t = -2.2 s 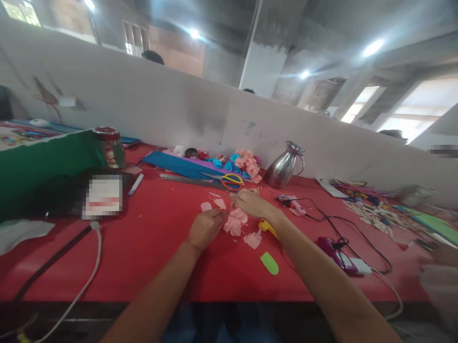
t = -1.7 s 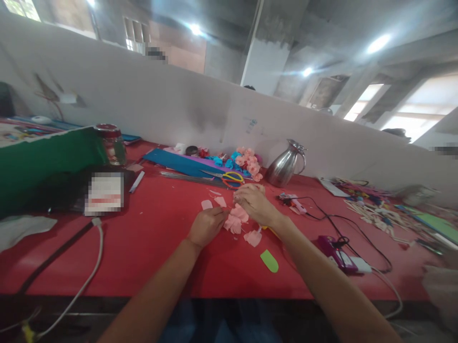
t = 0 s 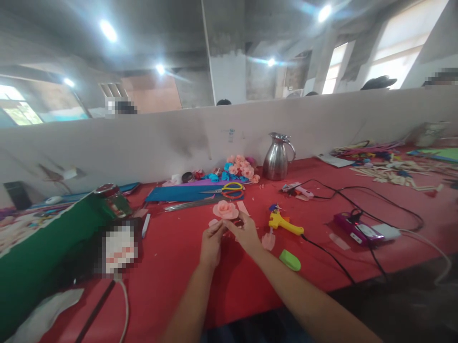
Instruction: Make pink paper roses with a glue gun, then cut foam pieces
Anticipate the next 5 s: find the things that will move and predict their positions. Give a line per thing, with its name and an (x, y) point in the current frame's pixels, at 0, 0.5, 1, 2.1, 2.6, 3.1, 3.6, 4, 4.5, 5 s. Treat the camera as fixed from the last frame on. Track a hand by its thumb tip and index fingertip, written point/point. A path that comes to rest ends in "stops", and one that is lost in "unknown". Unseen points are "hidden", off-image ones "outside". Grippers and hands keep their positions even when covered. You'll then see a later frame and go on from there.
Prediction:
pink paper rose: (225, 211) (217, 218) (214, 218) (198, 209) (204, 211) stops
yellow glue gun: (282, 222) (282, 222) (282, 222) (285, 209) (237, 218) stops
left hand: (229, 225)/(231, 220) (225, 227)/(225, 222) (218, 227)/(218, 224) (208, 220)/(208, 218) (214, 222)/(215, 222) stops
right hand: (226, 222)/(226, 219) (230, 224)/(228, 219) (247, 209)/(243, 211) (288, 218)/(286, 211) (231, 229)/(237, 236) (227, 226)/(233, 236) (228, 227)/(235, 238) (229, 228)/(236, 238) (230, 228)/(236, 238) (228, 227)/(232, 232)

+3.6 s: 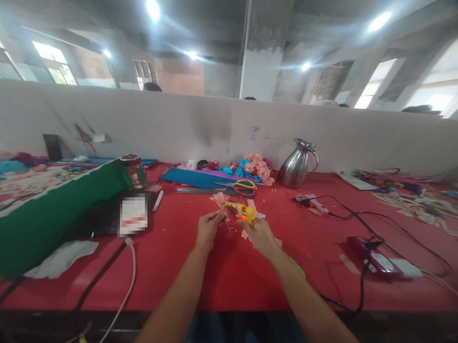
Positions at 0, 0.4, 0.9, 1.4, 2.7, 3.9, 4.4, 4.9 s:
right hand: (239, 220)/(244, 231) (240, 221)/(244, 232) (240, 221)/(244, 232) (240, 219)/(241, 225) (241, 220)/(247, 235) (237, 221)/(240, 227) (235, 221)/(238, 226) (236, 224)/(238, 219)

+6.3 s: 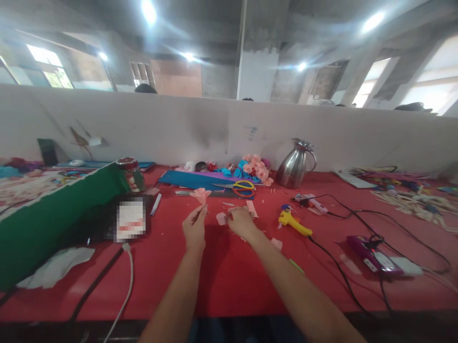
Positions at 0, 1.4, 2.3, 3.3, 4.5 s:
pink paper rose: (200, 195) (216, 201) (211, 201) (221, 201) (227, 205)
pink paper petal: (221, 218) (233, 214) (229, 214) hidden hidden
pink paper petal: hidden hidden (248, 212) (231, 216) (238, 216)
left hand: (207, 209)/(205, 206) (230, 218)/(224, 216) (226, 218)/(220, 215) (228, 213)/(227, 217) (232, 220)/(231, 218)
right hand: (230, 219)/(230, 219) (236, 214)/(234, 214) (251, 210)/(248, 207) (232, 215)/(233, 213) (239, 215)/(238, 211)

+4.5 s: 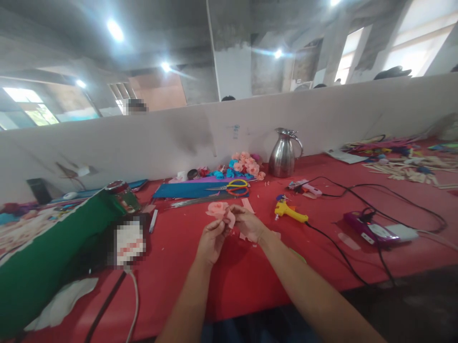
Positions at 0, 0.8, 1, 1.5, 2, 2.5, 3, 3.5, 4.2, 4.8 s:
pink paper rose: (218, 210) (202, 210) (201, 210) (203, 210) (203, 210) (203, 210) (207, 211) (212, 214) stops
pink paper petal: (230, 218) (225, 206) (220, 207) (218, 207) (219, 206) (216, 206) (217, 208) (224, 213) stops
left hand: (225, 223)/(225, 221) (216, 217)/(216, 215) (217, 217)/(217, 214) (218, 218)/(215, 212) (218, 218)/(217, 213) (219, 218)/(216, 214) (218, 219)/(217, 216) (220, 222)/(220, 219) (219, 221)/(219, 216) (221, 220)/(220, 215)
right hand: (231, 218)/(229, 213) (225, 208)/(220, 212) (220, 210)/(215, 214) (221, 209)/(212, 211) (223, 207)/(215, 211) (220, 208)/(212, 207) (221, 220)/(216, 211) (219, 219)/(217, 212) (226, 214)/(223, 214) (225, 207)/(224, 210)

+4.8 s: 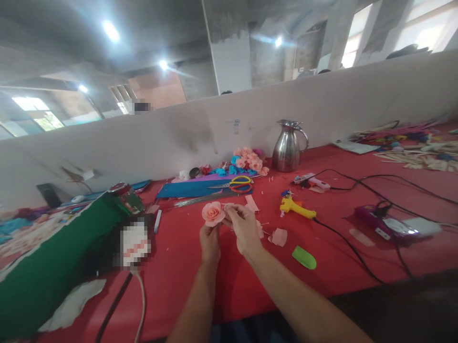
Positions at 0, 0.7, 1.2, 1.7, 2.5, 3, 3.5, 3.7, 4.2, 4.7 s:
pink paper rose: (213, 213) (204, 211) (206, 211) (209, 212) (215, 213) (218, 216) (220, 214) (215, 207) (222, 207) (223, 207)
pink paper petal: (227, 212) (224, 207) (221, 207) (223, 208) (226, 209) (231, 213) (231, 209) (221, 204) hidden hidden
left hand: (224, 219)/(223, 214) (220, 216)/(220, 214) (220, 216)/(218, 212) (220, 217)/(219, 212) (223, 221)/(225, 215) (225, 223)/(228, 219) (224, 221)/(224, 216) (225, 220)/(228, 220) (229, 220)/(232, 223) (230, 221)/(232, 219)

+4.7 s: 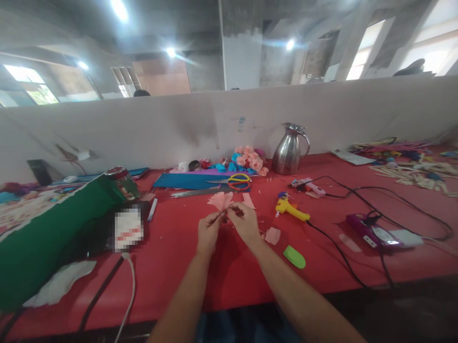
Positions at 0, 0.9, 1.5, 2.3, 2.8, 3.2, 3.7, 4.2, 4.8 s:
pink paper rose: (220, 201) (221, 204) (220, 207) (221, 206) (224, 208) (221, 201) (208, 200) (208, 202) (212, 202)
left hand: (226, 215)/(228, 213) (224, 217)/(227, 216) (221, 215)/(223, 211) (221, 219)/(226, 217) (222, 219)/(224, 210) (223, 215)/(223, 212) (217, 211)/(215, 212) (216, 213)/(214, 212) (219, 213)/(217, 214)
right hand: (229, 211)/(226, 212) (226, 211)/(225, 208) (228, 215)/(223, 205) (225, 219)/(223, 208) (224, 217)/(226, 208) (224, 216)/(225, 206) (232, 208)/(230, 207) (220, 205)/(223, 203) (218, 209)/(221, 211)

